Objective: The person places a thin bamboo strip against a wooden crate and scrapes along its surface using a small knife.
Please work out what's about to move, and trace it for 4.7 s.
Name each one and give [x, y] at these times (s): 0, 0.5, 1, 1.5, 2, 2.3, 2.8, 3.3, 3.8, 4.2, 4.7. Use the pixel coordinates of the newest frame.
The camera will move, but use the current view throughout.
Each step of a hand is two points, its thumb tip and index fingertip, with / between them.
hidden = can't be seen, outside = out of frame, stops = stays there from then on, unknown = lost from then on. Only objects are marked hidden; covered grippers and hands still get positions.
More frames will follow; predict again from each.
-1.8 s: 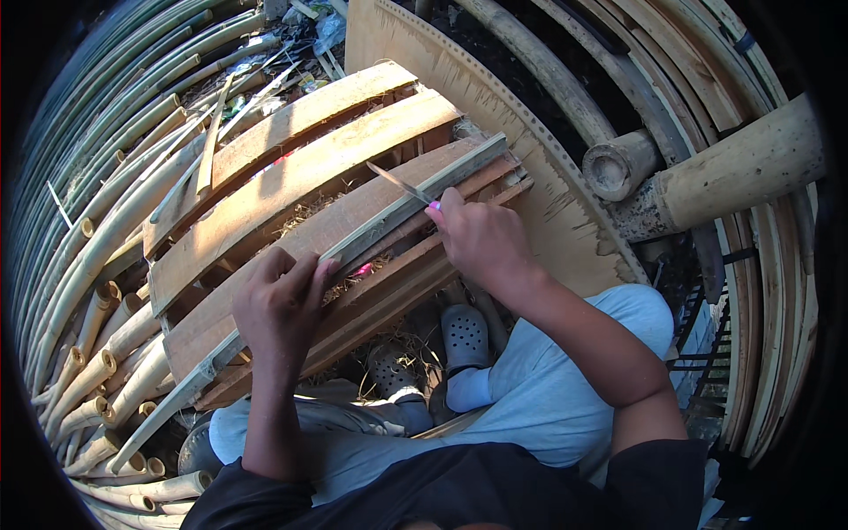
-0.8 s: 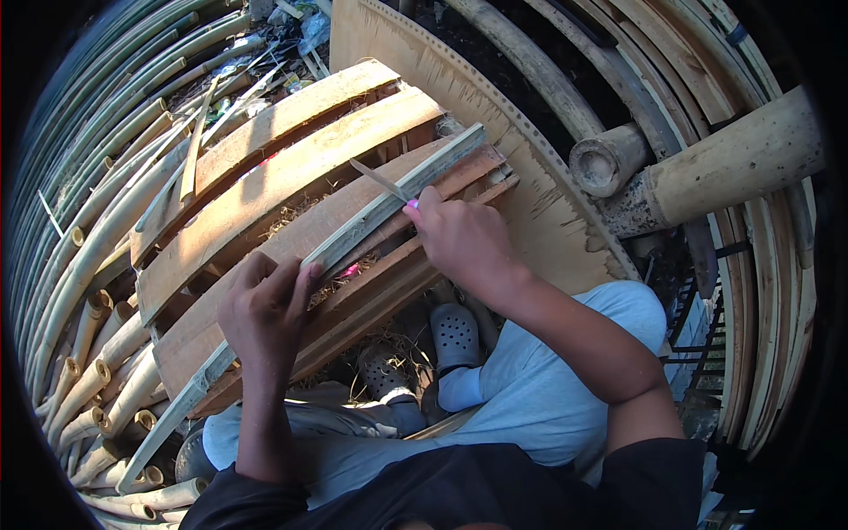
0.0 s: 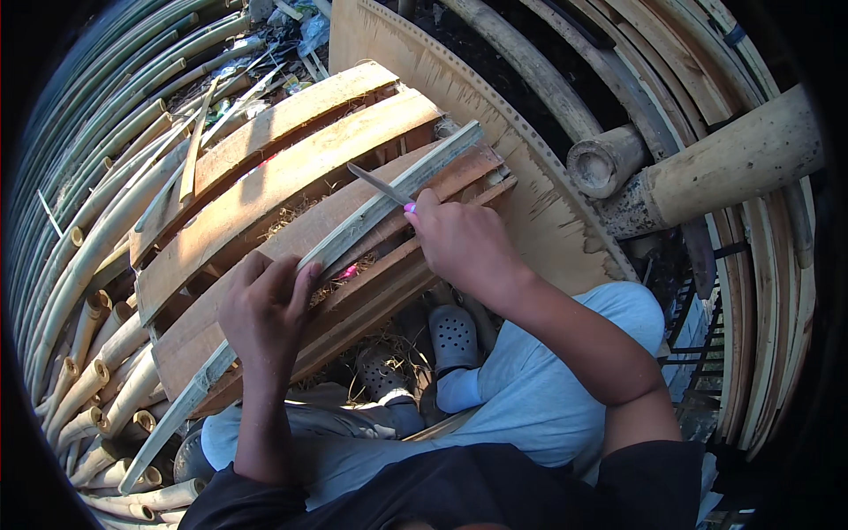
small knife with pink handle: [403, 201] [400, 203] [407, 197] [422, 185] [438, 168] [448, 160] [449, 160] [441, 163] [443, 164] [486, 139] [469, 148]
left hand: [314, 268]/[295, 267] [317, 266]/[293, 267] [320, 262]/[296, 264] [323, 260]/[299, 262] [324, 256]/[300, 258] stops
right hand: [420, 204]/[442, 210] [418, 205]/[439, 209] [429, 194]/[451, 197] [439, 189]/[459, 199] [446, 172]/[466, 178] [446, 176]/[468, 180] [466, 167]/[483, 174] [462, 168]/[478, 173] [462, 167]/[478, 176] [481, 153]/[496, 164] [475, 163]/[490, 174]

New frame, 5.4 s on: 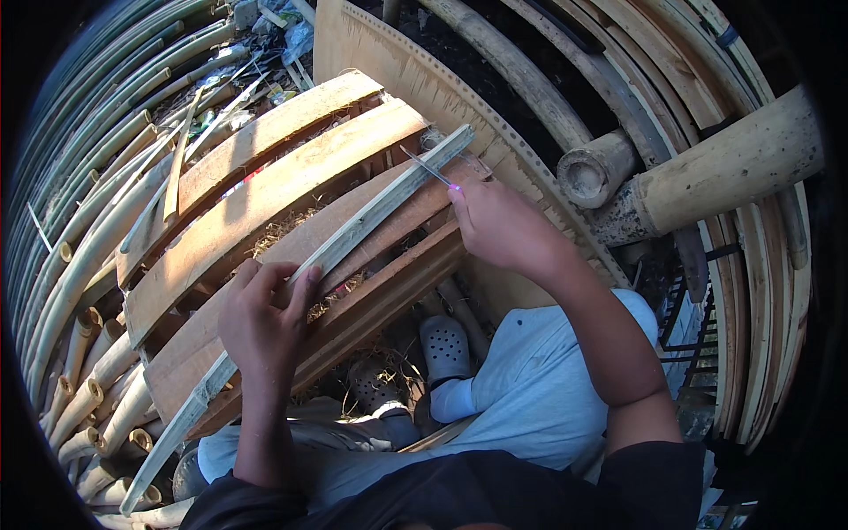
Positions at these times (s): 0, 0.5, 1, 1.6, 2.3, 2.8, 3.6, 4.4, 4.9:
thin bamboo strip: [313, 265] [313, 265] [315, 263] [313, 262] [328, 286] [311, 278] [319, 268] stops
small knife with pink handle: [447, 182] [446, 171] [458, 164] [411, 202] [442, 182] [447, 166] [402, 214] [409, 205] [408, 209]
left hand: [314, 272]/[291, 276] [315, 272]/[291, 275] [314, 271]/[292, 275] [312, 272]/[289, 273] [330, 300]/[315, 295] [304, 301]/[296, 286] [319, 279]/[308, 268] [324, 284]/[311, 273] [320, 286]/[308, 275]
right hand: [469, 186]/[482, 200] [466, 173]/[479, 182] [470, 178]/[479, 183] [426, 209]/[444, 215] [435, 191]/[458, 221] [438, 174]/[459, 203] [437, 191]/[453, 225] [447, 179]/[462, 213] [444, 188]/[458, 221]

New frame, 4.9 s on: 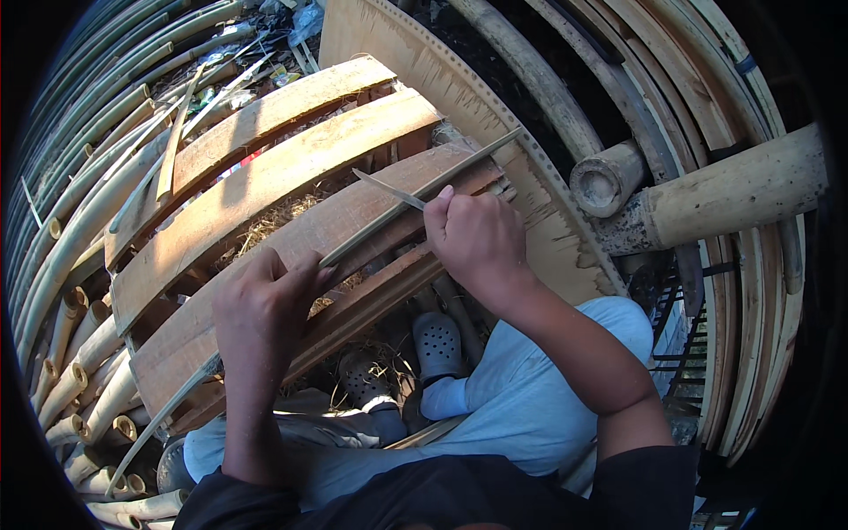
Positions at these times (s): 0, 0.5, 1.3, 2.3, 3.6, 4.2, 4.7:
small knife with pink handle: [416, 203] [447, 177] [418, 200] [418, 215] [430, 197] [429, 200] [455, 178]
left hand: [321, 278]/[310, 266] [313, 277]/[293, 272] [318, 285]/[295, 286] [319, 286]/[301, 278] [316, 281]/[289, 288] [322, 289]/[302, 289] [320, 285]/[300, 282]
right hand: [455, 184]/[466, 219] [473, 170]/[482, 205] [458, 172]/[470, 205] [456, 189]/[467, 223] [467, 177]/[478, 214] stops

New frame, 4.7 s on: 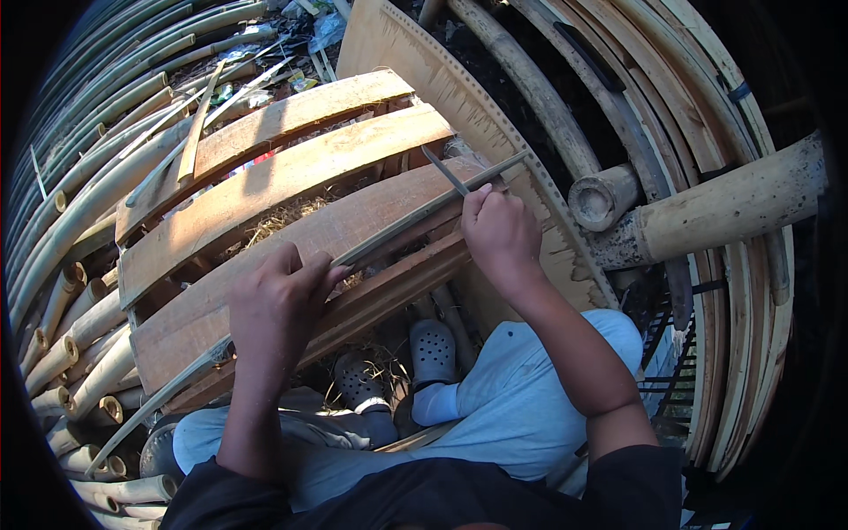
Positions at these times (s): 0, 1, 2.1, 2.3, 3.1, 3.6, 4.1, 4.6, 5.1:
thin bamboo strip: [339, 262] [343, 264] [290, 233] [289, 235] [301, 239] [318, 254] [334, 262] [352, 257] [352, 257]
small knife with pink handle: [462, 189] [477, 184] [509, 180] [503, 178] [424, 223] [521, 164] [455, 206] [416, 220] [412, 221]
left hand: [333, 276]/[315, 272] [342, 277]/[326, 271] [291, 244]/[272, 251] [291, 245]/[274, 251] [300, 249]/[278, 254] [316, 271]/[309, 256] [333, 274]/[324, 263] [350, 270]/[343, 258] [346, 270]/[342, 254]
right hand: [475, 192]/[481, 227] [479, 183]/[485, 218] [498, 188]/[502, 188] [502, 184]/[505, 184] [440, 227]/[445, 222] [518, 179]/[524, 171] [458, 219]/[469, 221] [429, 230]/[446, 237] [432, 227]/[448, 235]

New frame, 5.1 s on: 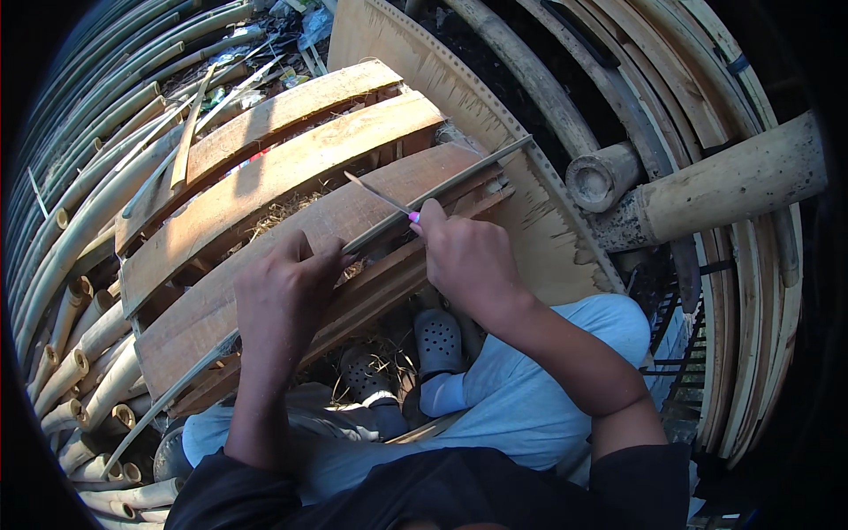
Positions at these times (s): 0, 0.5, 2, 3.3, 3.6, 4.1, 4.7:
small knife with pink handle: [405, 211] [428, 189] [451, 193] [433, 199] [449, 185] [461, 176] [450, 183]
right hand: [427, 216]/[444, 223] [440, 204]/[455, 209] [461, 180]/[470, 214] [463, 180]/[473, 212] [467, 181]/[476, 213] [484, 168]/[493, 200] [464, 179]/[473, 208]

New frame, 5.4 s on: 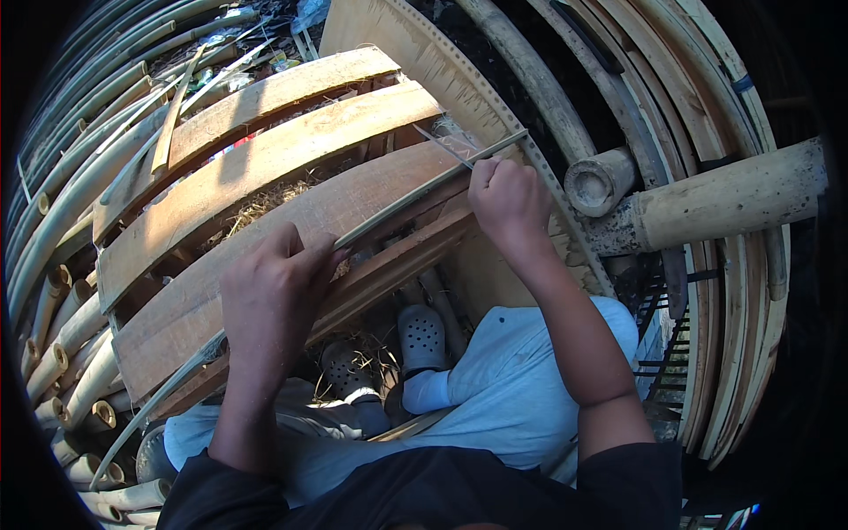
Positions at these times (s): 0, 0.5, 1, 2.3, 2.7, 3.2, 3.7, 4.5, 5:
small knife with pink handle: [466, 164] [445, 181] [483, 156] [432, 193] [494, 153] [432, 192] [454, 166] [427, 194] [504, 148]
right hand: [484, 161]/[488, 192] [482, 163]/[486, 192] [499, 154]/[501, 184] [472, 173]/[476, 203] [507, 149]/[507, 179] [468, 176]/[472, 205] [480, 161]/[481, 195] [461, 177]/[469, 210] [514, 149]/[512, 173]

